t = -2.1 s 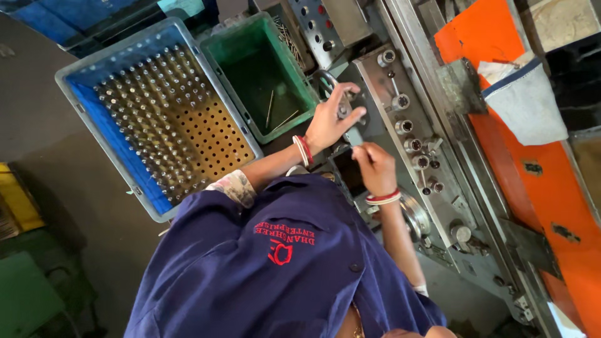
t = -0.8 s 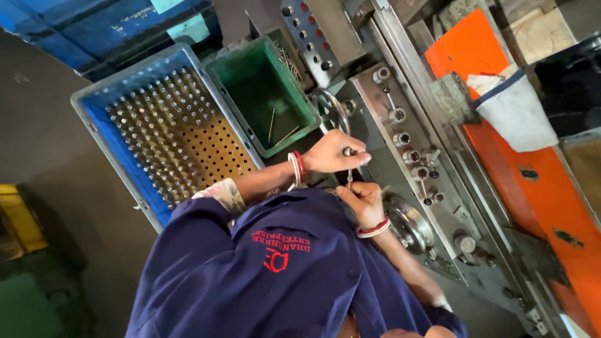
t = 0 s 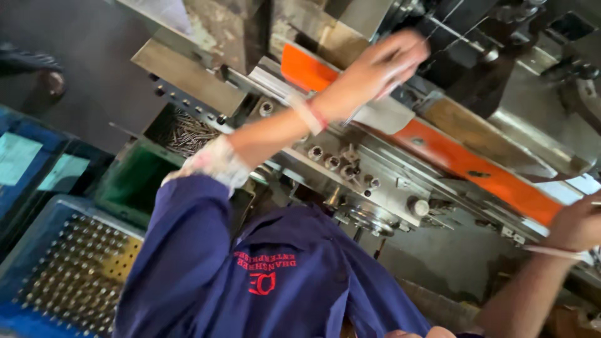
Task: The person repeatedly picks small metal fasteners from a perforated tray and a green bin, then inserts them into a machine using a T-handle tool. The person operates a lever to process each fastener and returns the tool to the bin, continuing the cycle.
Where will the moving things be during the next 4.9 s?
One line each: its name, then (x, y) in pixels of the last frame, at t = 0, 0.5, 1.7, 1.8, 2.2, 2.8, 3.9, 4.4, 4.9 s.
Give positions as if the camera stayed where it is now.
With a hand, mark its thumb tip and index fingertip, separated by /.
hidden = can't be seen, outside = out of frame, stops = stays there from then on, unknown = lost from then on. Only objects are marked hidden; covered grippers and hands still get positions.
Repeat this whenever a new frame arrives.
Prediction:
steel shaft: (455, 34) (455, 34) (413, 43) (415, 39) (433, 47) (438, 44) hidden (309, 102) (292, 182)
small steel drive dog clamp: (416, 9) (416, 9) (417, 37) (419, 31) (409, 38) (411, 38) hidden (306, 74) (300, 156)
left hand: (408, 59)/(415, 63) (453, 3)/(446, 12) (423, 27)/(422, 28) (428, 21)/(429, 27) (431, 21)/(427, 23) (430, 21)/(424, 22) unknown
right hand: (568, 186)/(568, 192) outside outside outside outside outside (418, 188)/(421, 185) (388, 202)/(394, 194) (357, 197)/(361, 190)

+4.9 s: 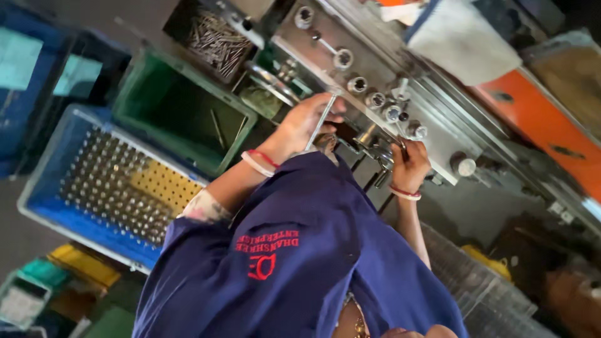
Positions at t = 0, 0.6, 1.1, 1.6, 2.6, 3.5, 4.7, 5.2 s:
steel shaft: (321, 122) (323, 149) (325, 162) (328, 160) (361, 174) (362, 149) (366, 145) (372, 151)
small steel drive dog clamp: (335, 91) (342, 121) (349, 136) (347, 129) (371, 151) (370, 143) (373, 140) (376, 148)
small metal key wrench: hidden (337, 150) (342, 166) (347, 170) hidden (356, 188) (368, 188) hidden
short brown stick tool: (403, 148) (351, 154) (344, 156) (342, 155) hidden (355, 167) (362, 169) (360, 178)
left hand: (326, 95)/(336, 103) (335, 122)/(356, 133) (341, 140)/(359, 152) (343, 128)/(347, 141) (355, 141)/(364, 148) (363, 142)/(364, 158) (367, 145)/(385, 159) (360, 142)/(367, 157)
right hand: (395, 148)/(401, 141) (356, 155)/(352, 140) (347, 162)/(348, 151) (339, 163)/(341, 155) (353, 166)/(363, 173) (344, 177)/(352, 165) (357, 174)/(357, 161) (353, 181)/(363, 180)

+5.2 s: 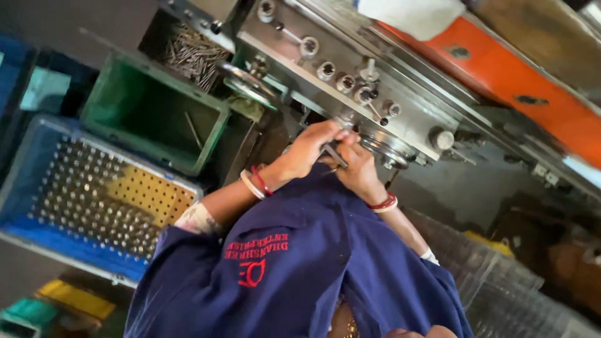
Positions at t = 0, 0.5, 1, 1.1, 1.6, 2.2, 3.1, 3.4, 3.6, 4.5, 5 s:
steel shaft: (342, 125) (259, 91) (251, 116) (252, 123) (231, 147) (240, 140) (223, 137) (214, 72) (208, 72) (180, 125) (203, 127)
small steel drive dog clamp: (346, 121) (259, 92) (250, 116) (251, 123) (231, 147) (240, 140) (199, 103) (214, 71) (209, 71) (145, 104) (113, 140)
chrome handwheel: (250, 85) (250, 85) (250, 85) (250, 85) (250, 85) (250, 85) (244, 80) (252, 80) (248, 80) (217, 92) (217, 92)
left hand: (329, 117)/(338, 132) (274, 102)/(268, 103) (267, 120)/(255, 120) (267, 128)/(254, 130) (248, 152)/(233, 154) (255, 144)/(240, 146) (213, 85)/(218, 100) (223, 51)/(230, 65) (218, 51)/(222, 65) (119, 96)/(145, 105) (89, 143)/(122, 137)
right hand: (329, 160)/(338, 158) (411, 117)/(426, 109) (375, 173)/(377, 174) (373, 166)/(377, 171) (372, 155)/(379, 157) (336, 166)/(348, 163) (257, 67)/(260, 69) (255, 62)/(258, 78) (248, 62)/(254, 80) (181, 126)/(180, 122) (205, 119)/(199, 118)

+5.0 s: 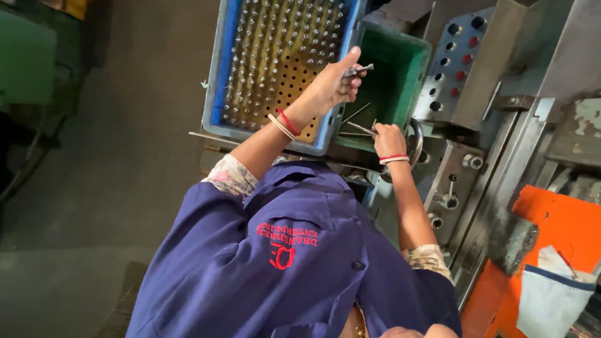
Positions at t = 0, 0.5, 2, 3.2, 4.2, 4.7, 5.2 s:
steel shaft: (363, 130) (381, 144) (409, 191) (403, 152) hidden hidden hidden
steel shaft: hidden hidden hidden hidden hidden (373, 87) (387, 149)
small steel drive dog clamp: (357, 70) (375, 81) (393, 144) hidden (259, 108) (367, 84) (392, 128)
small metal key wrench: (375, 124) (394, 155) (421, 202) (421, 173) hidden hidden hidden
left hand: (353, 51)/(359, 76) (367, 83)/(371, 93) (412, 152)/(411, 155) (383, 115)/(382, 124) (255, 112)/(263, 118) (353, 81)/(364, 96) (386, 119)/(394, 130)
right hand: (371, 131)/(371, 126) (375, 162)/(380, 153) (400, 203)/(406, 194) (400, 171)/(406, 166) (305, 53)/(308, 56) (356, 107)/(356, 106) (388, 162)/(395, 167)

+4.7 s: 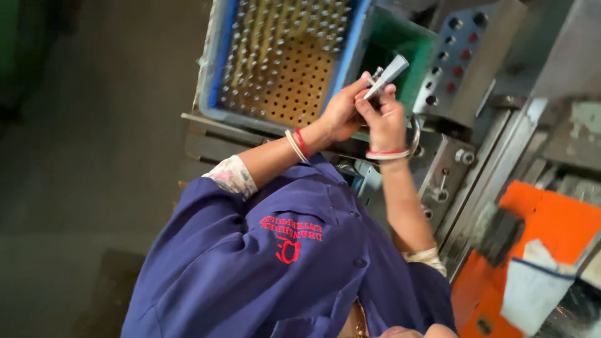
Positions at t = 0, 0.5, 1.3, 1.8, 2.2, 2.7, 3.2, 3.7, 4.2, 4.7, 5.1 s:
steel shaft: (385, 78) (386, 141) (272, 115) (335, 120) (381, 147) (387, 168) (376, 189) (377, 240) hidden hidden hidden
small steel drive dog clamp: (376, 74) (395, 121) (272, 100) (339, 119) (392, 157) (390, 193) (378, 204) (421, 264) hidden hidden hidden
small metal key wrench: hidden hidden hidden (381, 120) (391, 175) (379, 194) (366, 214) hidden hidden hidden hidden
left hand: (361, 70)/(371, 86) (389, 111)/(396, 122) (294, 93)/(290, 102) (358, 124)/(349, 115) (406, 160)/(396, 155) (405, 191)/(383, 185) (395, 213)/(378, 203) (428, 259)/(423, 261) outside outside outside/(599, 319)
right hand: (365, 97)/(365, 96) (393, 155)/(399, 160) (380, 65)/(378, 68) (372, 117)/(377, 120) (393, 185)/(385, 185) (388, 209)/(398, 205) (359, 217)/(350, 226) (416, 281)/(397, 287) outside outside outside

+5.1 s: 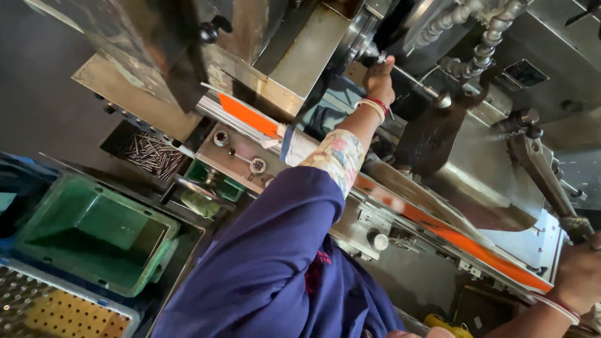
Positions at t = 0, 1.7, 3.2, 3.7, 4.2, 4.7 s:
steel shaft: (409, 79) (394, 80) hidden (141, 228) (159, 236) (139, 209)
small steel drive dog clamp: (380, 59) (367, 73) hidden hidden (140, 206) (140, 207)
chrome handwheel: (203, 191) (203, 191) hidden (194, 190) (189, 194) (186, 193)
left hand: (396, 39)/(391, 48) (389, 53)/(387, 54) unknown

